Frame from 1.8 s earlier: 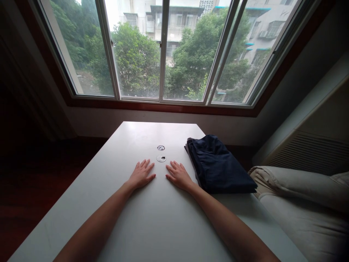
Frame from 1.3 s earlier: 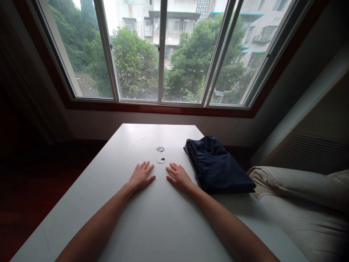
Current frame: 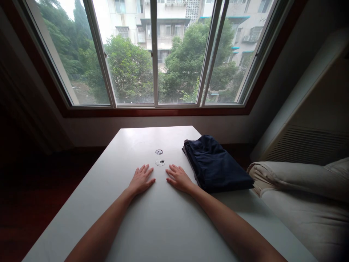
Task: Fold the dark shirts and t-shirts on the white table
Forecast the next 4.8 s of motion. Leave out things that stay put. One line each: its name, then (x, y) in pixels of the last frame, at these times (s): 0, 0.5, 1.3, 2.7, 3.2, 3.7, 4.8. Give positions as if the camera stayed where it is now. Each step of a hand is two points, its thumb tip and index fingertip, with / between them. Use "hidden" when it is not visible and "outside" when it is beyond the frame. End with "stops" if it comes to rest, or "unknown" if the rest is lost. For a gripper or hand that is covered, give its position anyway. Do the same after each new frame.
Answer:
navy blue garment: (216, 164) (216, 164) (217, 164) (170, 178) (132, 168) (119, 229) (154, 208)

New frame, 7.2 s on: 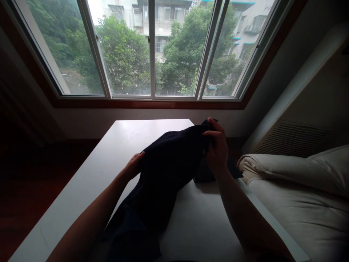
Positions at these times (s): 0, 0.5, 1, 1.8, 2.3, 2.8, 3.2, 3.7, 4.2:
navy blue garment: (161, 178) (160, 188) (167, 191) (117, 172) (101, 180) (108, 185) (119, 171) (111, 168) (111, 168)
black garment: (207, 172) (207, 172) (207, 172) (207, 172) (207, 172) (207, 172) (207, 172) (207, 172) (210, 152)
left hand: (146, 154)/(149, 160) (156, 171)/(159, 164) unknown
right hand: (206, 139)/(202, 136) (189, 158)/(184, 157) (187, 162)/(180, 161) (168, 176)/(164, 176) (171, 173)/(169, 175) (197, 161)/(194, 159) (191, 163)/(193, 156) (191, 154)/(192, 154) (201, 149)/(200, 153)

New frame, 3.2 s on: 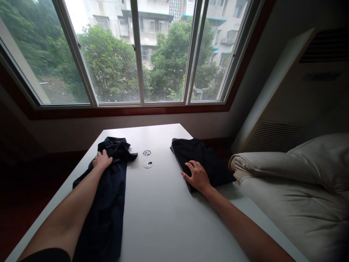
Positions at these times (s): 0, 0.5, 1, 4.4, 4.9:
navy blue garment: (106, 189) (86, 224) stops
black garment: (203, 160) (203, 160) (203, 162) (72, 191) (62, 207)
left hand: (114, 156)/(108, 150) (141, 167)/(142, 161) (137, 163)/(137, 161) (66, 187)/(64, 185) (99, 191)/(101, 183)
right hand: (184, 172)/(185, 164) (184, 162)/(185, 162) (193, 156)/(193, 160) (133, 137)/(134, 128) (161, 154)/(160, 152)

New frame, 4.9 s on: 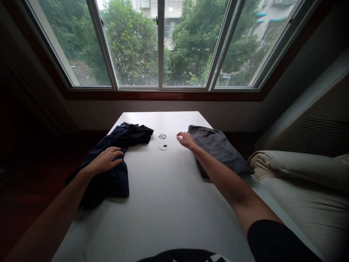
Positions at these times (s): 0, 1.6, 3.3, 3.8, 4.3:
gray garment: (221, 149) (172, 184) (193, 188) (183, 189) (177, 183)
left hand: (123, 161)/(124, 156) (177, 174)/(174, 157) (172, 246)/(184, 207) (160, 181)/(160, 183) (152, 180)/(153, 166)
right hand: (177, 138)/(177, 137) (190, 144)/(187, 148) unknown

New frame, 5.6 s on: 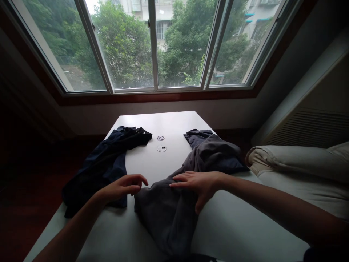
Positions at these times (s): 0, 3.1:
gray garment: (180, 189) (110, 171)
slate blue garment: (210, 140) (214, 151)
left hand: (142, 188)/(148, 186) (125, 145)/(118, 137)
right hand: (198, 213)/(171, 188) (200, 130)/(199, 130)

